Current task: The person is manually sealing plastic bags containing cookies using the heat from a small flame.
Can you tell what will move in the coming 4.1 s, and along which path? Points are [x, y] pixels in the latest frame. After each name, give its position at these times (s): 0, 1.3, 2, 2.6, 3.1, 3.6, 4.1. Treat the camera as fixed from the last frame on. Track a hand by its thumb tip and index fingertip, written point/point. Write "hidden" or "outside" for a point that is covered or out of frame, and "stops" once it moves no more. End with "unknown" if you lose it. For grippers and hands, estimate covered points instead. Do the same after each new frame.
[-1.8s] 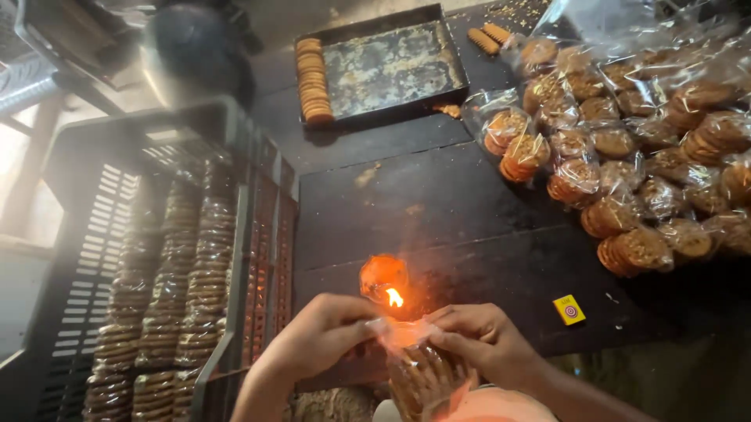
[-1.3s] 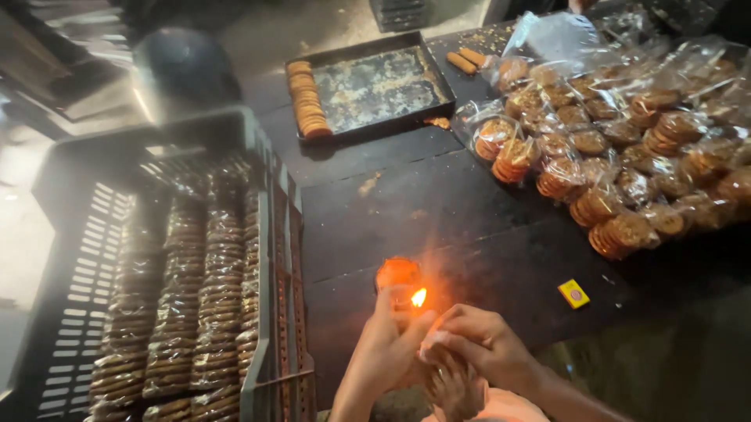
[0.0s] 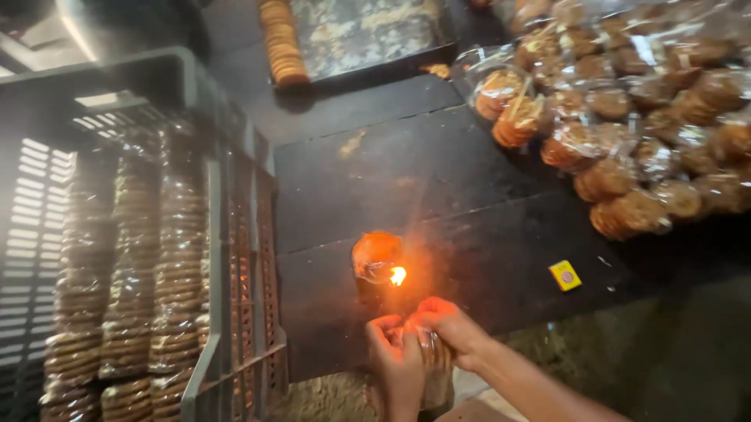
clear bag of round cookies: [427, 361] [438, 338] [104, 382] hidden hidden hidden hidden
clear bag of round cookies: hidden [474, 131] [474, 131] [474, 131] [474, 131] [469, 111] [425, 266]
left hand: [407, 326]/[398, 324] [423, 332]/[406, 303] outside unknown
right hand: [416, 316]/[422, 317] [447, 313]/[427, 302] outside/[83, 351] [167, 390]/[121, 360] [464, 86]/[481, 49] [454, 73]/[464, 83] [496, 213]/[469, 113]

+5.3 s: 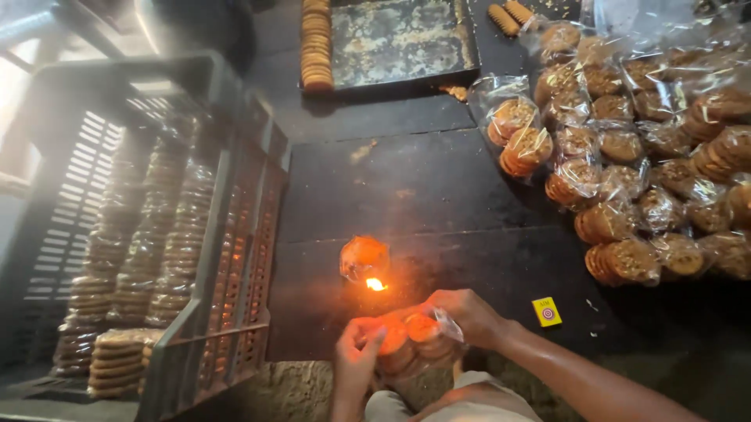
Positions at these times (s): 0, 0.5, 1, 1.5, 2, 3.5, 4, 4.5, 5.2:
clear bag of round cookies: [413, 340] [407, 315] [392, 315] [407, 296] [362, 337] hidden hidden [415, 358] [374, 376]
left hand: [381, 330]/[380, 326] [368, 281]/[368, 292] [349, 299]/[349, 310] [441, 316]/[414, 280] [332, 341]/[339, 299] unknown
right hand: [429, 314]/[419, 310] [427, 269]/[430, 284] [423, 279]/[427, 277] [430, 274]/[438, 270] [360, 319]/[369, 315] unknown

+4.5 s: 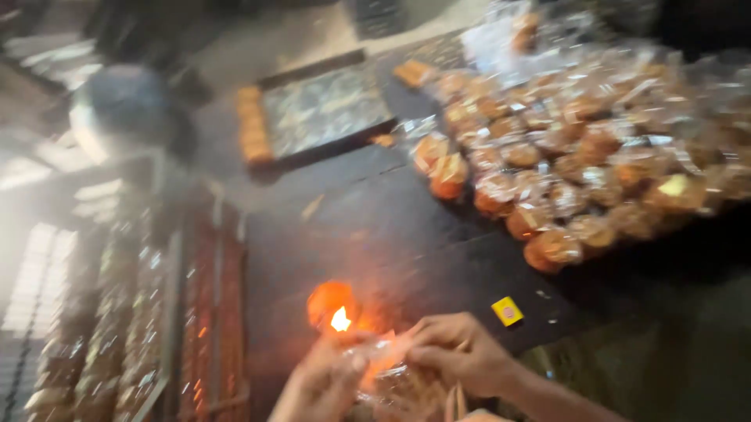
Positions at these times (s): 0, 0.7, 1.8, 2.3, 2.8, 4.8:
clear bag of round cookies: [401, 381] [362, 421] [396, 381] [365, 416] [346, 411] hidden
left hand: [353, 365]/[375, 361] [356, 401]/[355, 366] [367, 336]/[373, 344] [345, 391]/[337, 374] [328, 403]/[311, 370] unknown
right hand: [411, 362]/[406, 367] [371, 396]/[362, 390] [375, 329]/[375, 338] [355, 379]/[358, 376] outside/[354, 360] [224, 311]/[210, 283]

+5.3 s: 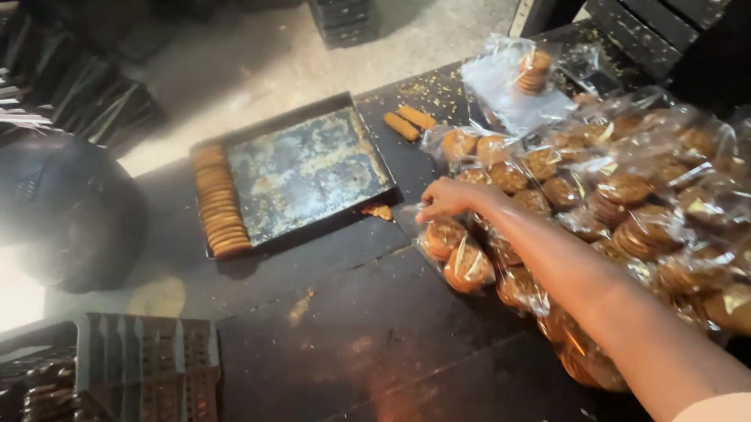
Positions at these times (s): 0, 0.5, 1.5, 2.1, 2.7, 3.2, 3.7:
clear bag of round cookies: [455, 250] [425, 259] outside outside outside outside outside
right hand: [420, 216]/[427, 205] [425, 229]/[435, 228] outside outside outside outside outside

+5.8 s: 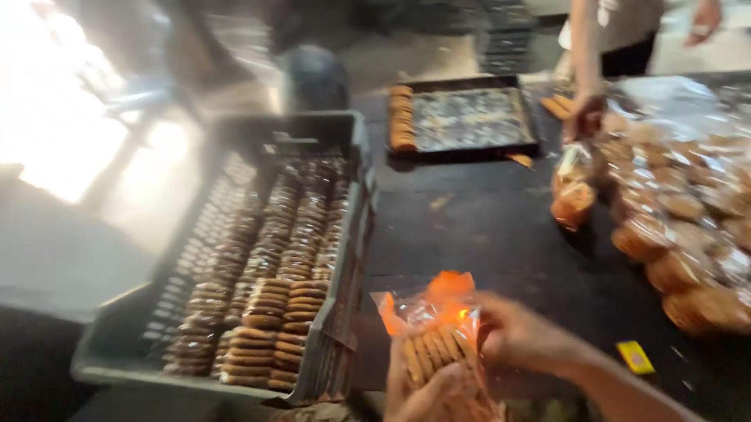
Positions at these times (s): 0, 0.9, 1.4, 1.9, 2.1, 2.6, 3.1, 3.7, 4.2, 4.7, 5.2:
clear bag of round cookies: [440, 361] [532, 387] [501, 403] [474, 411] [491, 403] [522, 381] [499, 417] outside [501, 404] [483, 419] [475, 379]
right hand: [482, 330]/[463, 303] [535, 343]/[529, 342] [507, 362]/[504, 362] [484, 382]/[471, 374] [507, 376]/[496, 373] [537, 368]/[528, 361] [495, 379]/[485, 377] [507, 382]/[507, 385] [485, 339]/[483, 349] [469, 373]/[466, 371] [518, 381]/[501, 362]

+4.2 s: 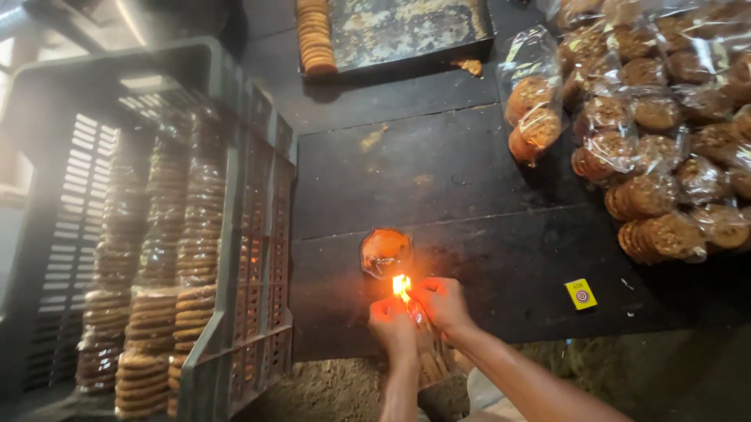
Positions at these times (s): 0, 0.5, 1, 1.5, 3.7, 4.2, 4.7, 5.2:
clear bag of round cookies: [429, 346] [399, 382] [382, 359] [418, 333] hidden [153, 261] stops
clear bag of round cookies: [532, 115] [532, 115] [532, 115] [532, 115] [519, 120] [397, 205] [389, 373] [412, 326]
left hand: [395, 301]/[394, 301] [383, 354]/[383, 336] [365, 382]/[347, 316] [398, 321]/[386, 300] unknown
right hand: [411, 290]/[409, 299] [385, 340]/[385, 335] [422, 370]/[415, 333] [427, 315]/[414, 310] [511, 79]/[533, 79] [427, 163]/[421, 113] [391, 352]/[382, 340] [434, 335]/[415, 308]

